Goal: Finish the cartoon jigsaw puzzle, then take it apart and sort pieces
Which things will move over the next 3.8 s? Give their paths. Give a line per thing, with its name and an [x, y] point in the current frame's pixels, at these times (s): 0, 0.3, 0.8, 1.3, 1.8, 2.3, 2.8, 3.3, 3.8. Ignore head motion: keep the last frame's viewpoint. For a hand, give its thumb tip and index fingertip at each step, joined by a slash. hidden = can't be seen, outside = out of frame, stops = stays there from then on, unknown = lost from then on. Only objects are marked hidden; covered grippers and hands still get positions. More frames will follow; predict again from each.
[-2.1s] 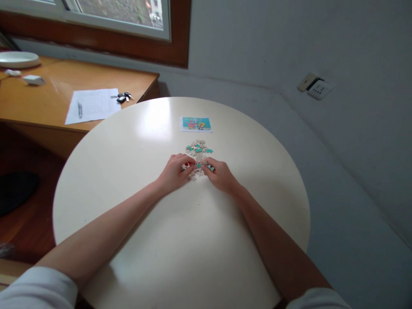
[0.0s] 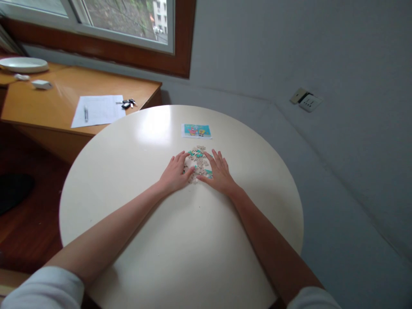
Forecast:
pile of jigsaw puzzle pieces: [198, 165] [196, 169] [193, 169] [198, 171] [194, 169] [193, 158] [199, 163] [195, 162] [193, 160]
left hand: [194, 168]/[192, 155] [184, 152]/[183, 147] [169, 145]/[172, 146] [169, 146]/[171, 148] [169, 145]/[172, 148] [168, 145]/[170, 147] [180, 157]/[181, 152] [189, 165]/[192, 155] [188, 165]/[195, 159]

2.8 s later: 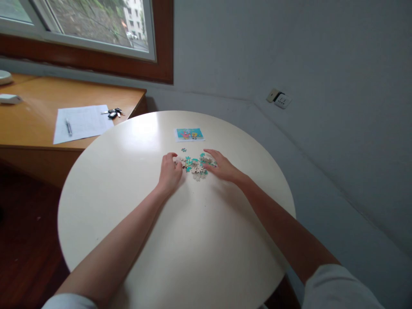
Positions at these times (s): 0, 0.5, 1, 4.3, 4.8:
left hand: [179, 162]/[178, 157] [189, 168]/[189, 158] [188, 169]/[193, 162] unknown
right hand: [203, 165]/[202, 151] [189, 171]/[188, 155] [190, 167]/[184, 162] unknown

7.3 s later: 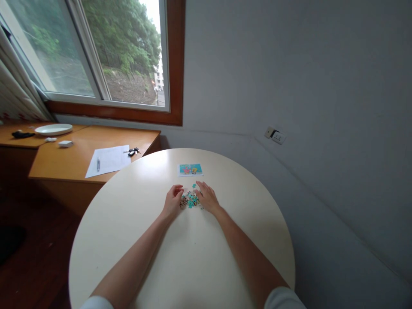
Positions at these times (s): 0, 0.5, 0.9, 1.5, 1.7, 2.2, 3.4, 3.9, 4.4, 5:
left hand: [183, 191]/[183, 188] [183, 191]/[181, 184] [175, 255]/[183, 226] [174, 257]/[183, 231] [174, 257]/[183, 231] [174, 256]/[183, 230] [188, 203]/[188, 194] [182, 203]/[187, 199] [183, 202]/[187, 202] [181, 197]/[182, 195]
right hand: [196, 191]/[196, 182] [200, 192]/[199, 183] [209, 246]/[204, 219] [207, 253]/[200, 230] unknown

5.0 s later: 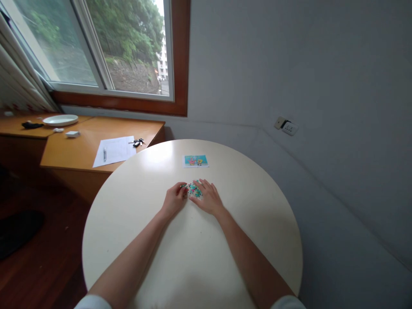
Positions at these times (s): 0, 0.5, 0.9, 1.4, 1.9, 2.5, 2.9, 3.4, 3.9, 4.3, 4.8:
left hand: [187, 187]/[188, 186] [184, 186]/[186, 186] [184, 185]/[187, 185] [185, 185]/[187, 187] [180, 184]/[183, 186] [173, 177]/[173, 180] [170, 177]/[170, 180] [176, 183]/[176, 177] [172, 186]/[174, 178] [175, 187]/[175, 177] [177, 187]/[179, 178]
right hand: [192, 197]/[194, 182] [196, 194]/[194, 189] [199, 189]/[196, 189] [202, 188]/[199, 187] [221, 177]/[218, 181] [230, 177]/[231, 186] [228, 178]/[231, 187] [227, 178]/[231, 188] [227, 178]/[231, 187] [228, 178]/[231, 188] [225, 177]/[228, 187]

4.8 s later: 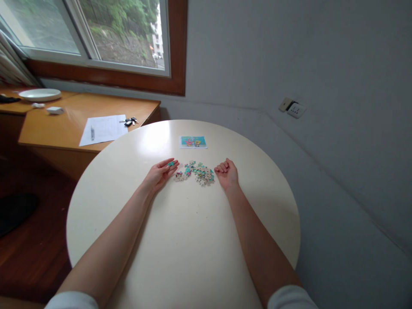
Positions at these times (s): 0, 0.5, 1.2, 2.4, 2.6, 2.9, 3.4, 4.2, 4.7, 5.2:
pile of jigsaw puzzle pieces: [196, 173] [192, 171] [192, 171] [186, 173] [185, 185] [189, 204] [194, 208] stops
teal jigsaw piece: [172, 165] [170, 165] [169, 165] [164, 163] [164, 162] [165, 162] [162, 159] [170, 162] [173, 165] [171, 167]
left hand: [171, 167]/[174, 158] [165, 161]/[172, 157] [159, 155]/[172, 157] [158, 154]/[166, 155] [158, 154]/[167, 155] [157, 154]/[167, 155] [154, 153]/[163, 152] [172, 162]/[172, 156] [178, 164]/[176, 160] [174, 161]/[172, 162]
right hand: [224, 157]/[226, 168] [193, 176]/[190, 170] [196, 173]/[192, 170] [176, 176]/[178, 166] [175, 189]/[174, 178] [176, 203]/[173, 190] [172, 192]/[164, 188] [198, 173]/[195, 171] [195, 184]/[194, 180] [194, 184]/[195, 179]

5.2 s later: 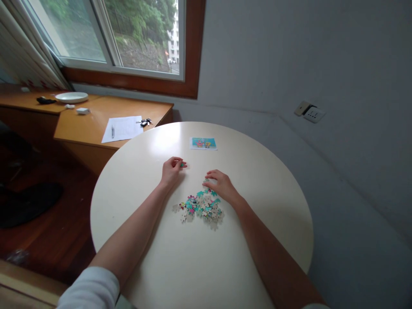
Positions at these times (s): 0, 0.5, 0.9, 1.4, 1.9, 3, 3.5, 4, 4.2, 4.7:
pale teal jigsaw piece: hidden hidden hidden [208, 180] [207, 176] [201, 179] stops
left hand: [185, 160]/[183, 161] [184, 169]/[184, 165] [180, 168]/[180, 163] [187, 175]/[185, 174] [196, 173]/[200, 167] [198, 180]/[200, 180] stops

